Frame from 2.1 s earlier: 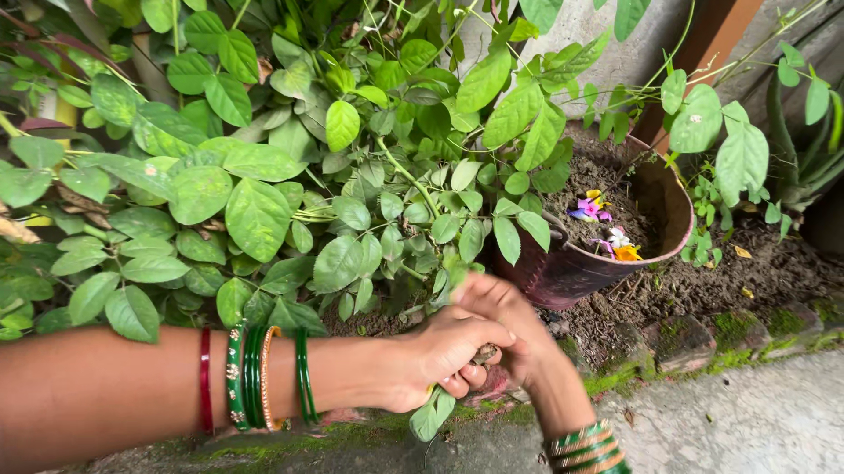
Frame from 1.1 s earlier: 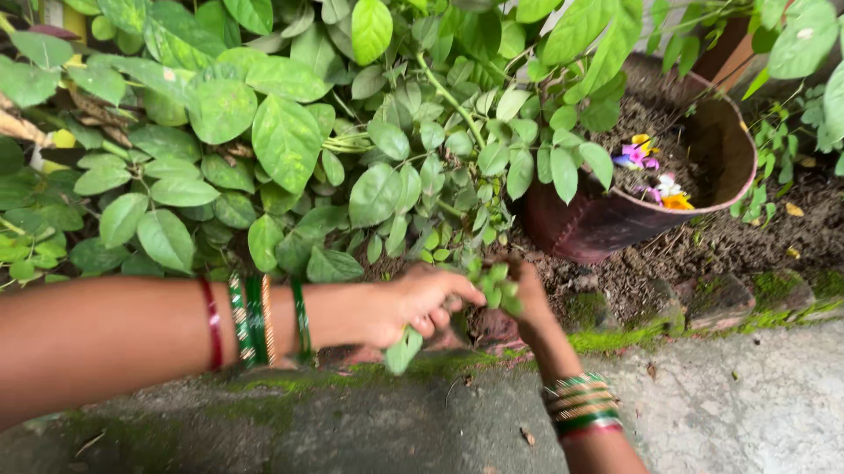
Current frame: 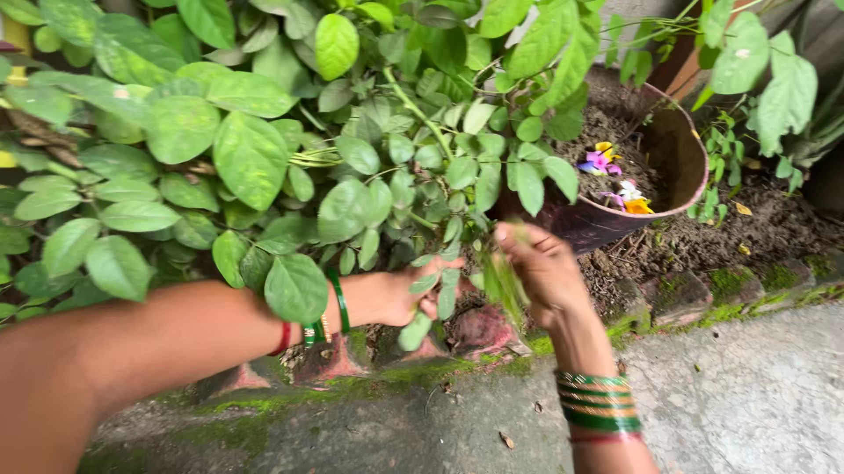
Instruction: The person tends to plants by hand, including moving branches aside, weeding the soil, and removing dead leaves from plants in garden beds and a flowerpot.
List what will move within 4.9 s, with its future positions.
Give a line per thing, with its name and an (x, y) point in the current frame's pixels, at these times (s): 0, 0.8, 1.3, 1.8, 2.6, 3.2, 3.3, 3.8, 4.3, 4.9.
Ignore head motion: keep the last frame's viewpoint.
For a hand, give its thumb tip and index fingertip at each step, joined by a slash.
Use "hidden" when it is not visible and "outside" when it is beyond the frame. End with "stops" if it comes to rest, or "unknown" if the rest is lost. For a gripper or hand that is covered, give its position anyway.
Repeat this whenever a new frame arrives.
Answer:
handful of weeds and dead leaves: (429, 305) (540, 282) (511, 370) (474, 347) (454, 317) (450, 320) (445, 318) (440, 316) (455, 311) (446, 309)
left hand: (463, 266)/(470, 294) (550, 232)/(553, 263) (574, 359)/(548, 374) (528, 316)/(514, 336) (467, 250)/(475, 290) (451, 255)/(461, 277) (450, 256)/(458, 266) (446, 250)/(452, 262) (458, 245)/(471, 265) (440, 252)/(461, 273)
right hand: (503, 235)/(502, 234) (592, 257)/(576, 244) (573, 291)/(573, 283) (517, 282)/(520, 274) (509, 294)/(508, 288) (474, 298)/(499, 268) (487, 292)/(522, 256) (491, 285)/(516, 268) (493, 283)/(506, 272) (474, 279)/(478, 277)

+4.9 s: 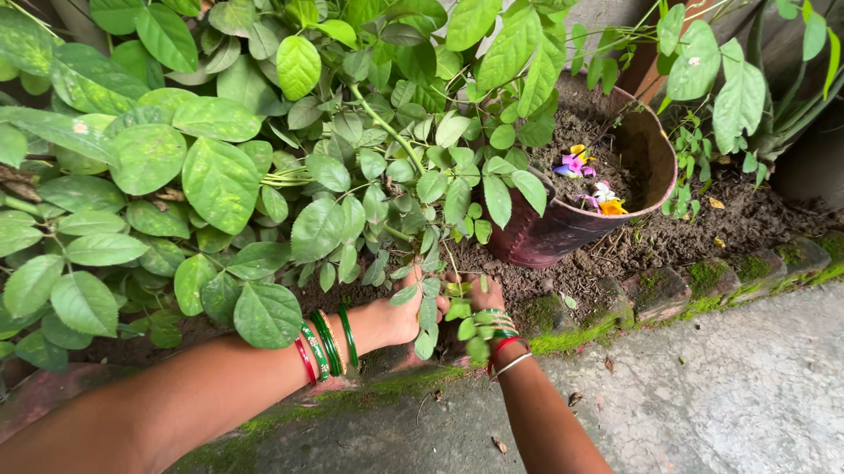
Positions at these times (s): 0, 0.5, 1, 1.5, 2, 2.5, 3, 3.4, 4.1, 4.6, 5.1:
handful of weeds and dead leaves: (429, 319) (433, 315) (556, 268) (616, 251) outside (833, 259) (730, 203) (700, 242) (714, 243) (782, 213) (721, 162)
left hand: (420, 261)/(442, 282) (415, 316)/(408, 269) (575, 260)/(577, 267) (611, 219)/(645, 229) (825, 237)/outside (777, 218)/(814, 243) (720, 159)/(744, 172) (679, 206)/(696, 219) (696, 210)/(706, 228) (751, 179)/(769, 194) (685, 131)/(705, 136)
right hand: (456, 286)/(459, 284) (438, 282)/(448, 257) (607, 283)/(598, 257) (690, 250)/(685, 246) outside outside (771, 143)/(746, 163) (668, 177)/(679, 159) (656, 210)/(634, 193) (694, 233)/(677, 224) (676, 216)/(656, 207)

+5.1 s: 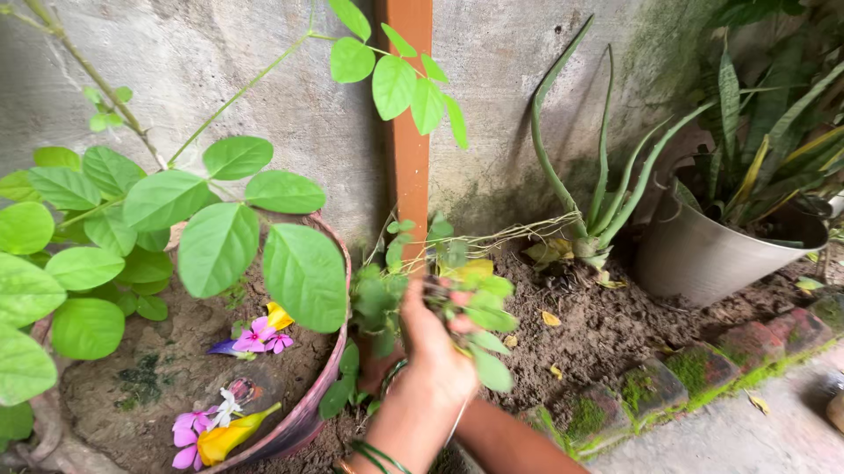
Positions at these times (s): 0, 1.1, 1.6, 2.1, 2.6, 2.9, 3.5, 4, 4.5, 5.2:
handful of weeds and dead leaves: (467, 313) (434, 305) (458, 314) (475, 335) (566, 339) (548, 299) (521, 279) (535, 265) (534, 281) (528, 332)
left hand: (422, 282)/(439, 287) (405, 287)/(417, 288) (428, 294)/(441, 296) (449, 310)/(463, 315) (540, 322)/(563, 319) (516, 301)/(551, 296) (493, 269)/(520, 268) (511, 247)/(533, 248) (513, 262)/(534, 267) (505, 308)/(531, 308)
right hand: (492, 352)/(478, 339) (475, 269)/(475, 252) (477, 311)/(462, 286) (525, 312)/(524, 311) (566, 312)/(565, 289) (547, 329)/(536, 292) (530, 249)/(535, 238) (539, 221)/(544, 213) (532, 227)/(531, 228) (575, 307)/(570, 299)

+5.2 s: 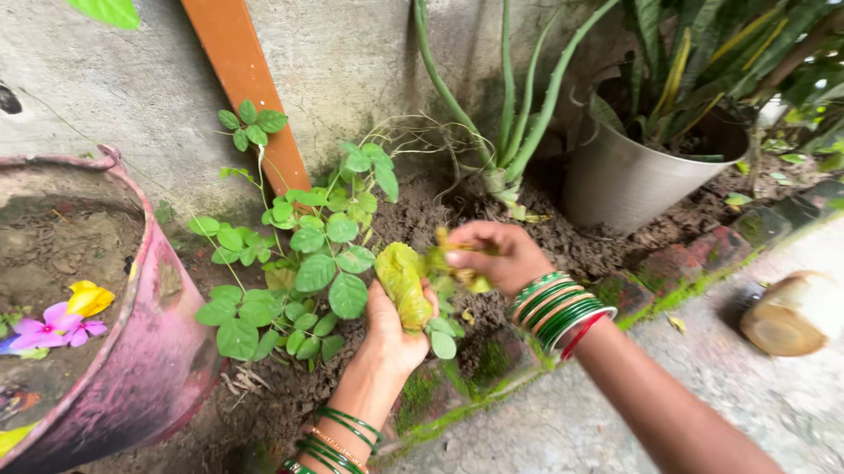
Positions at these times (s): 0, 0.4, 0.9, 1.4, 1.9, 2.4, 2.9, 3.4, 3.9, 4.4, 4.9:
handful of weeds and dead leaves: (407, 290) (440, 265) (475, 233) (390, 230) (418, 235) (381, 240) (366, 249) (353, 255) (367, 259) (428, 281) (426, 290)
left hand: (383, 264)/(411, 263) (420, 252)/(459, 242) (446, 213)/(479, 215) (368, 213)/(393, 212) (391, 220)/(421, 222) (351, 223)/(380, 221) (339, 234)/(364, 234) (326, 239)/(351, 239) (338, 247)/(362, 247) (402, 262)/(430, 265) (393, 271)/(423, 265)
right hand: (451, 260)/(447, 251) (451, 269)/(446, 259) (535, 188)/(502, 210) (518, 216)/(525, 202) (473, 252)/(463, 245) (461, 262)/(452, 259) (418, 329)/(419, 324) (415, 328)/(414, 329) (406, 306)/(418, 312) (470, 309)/(465, 291) (459, 248)/(457, 236)

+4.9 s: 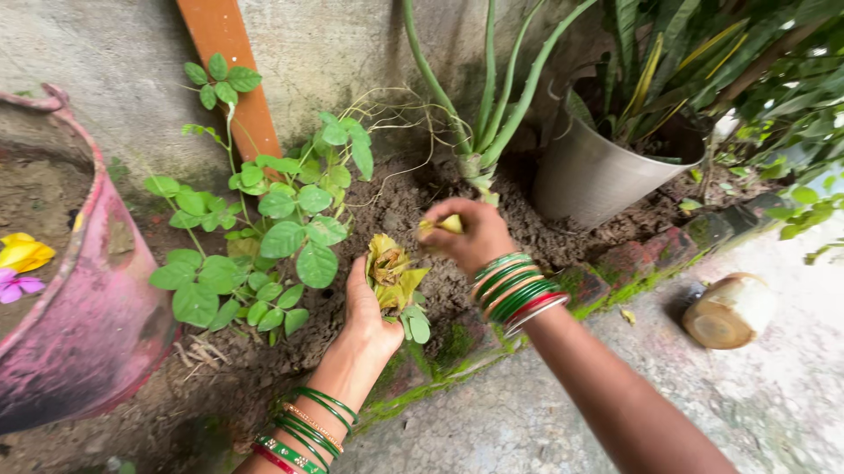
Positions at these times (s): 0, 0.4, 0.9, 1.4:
handful of weeds and dead leaves: (393, 276) (420, 238) (441, 199) (529, 127)
left hand: (361, 255)/(392, 252) (395, 227)/(427, 224) (425, 197)/(462, 197) (480, 135)/(515, 147)
right hand: (429, 238)/(429, 226) (441, 250)/(431, 224) (447, 220)/(452, 188) (524, 168)/(511, 117)

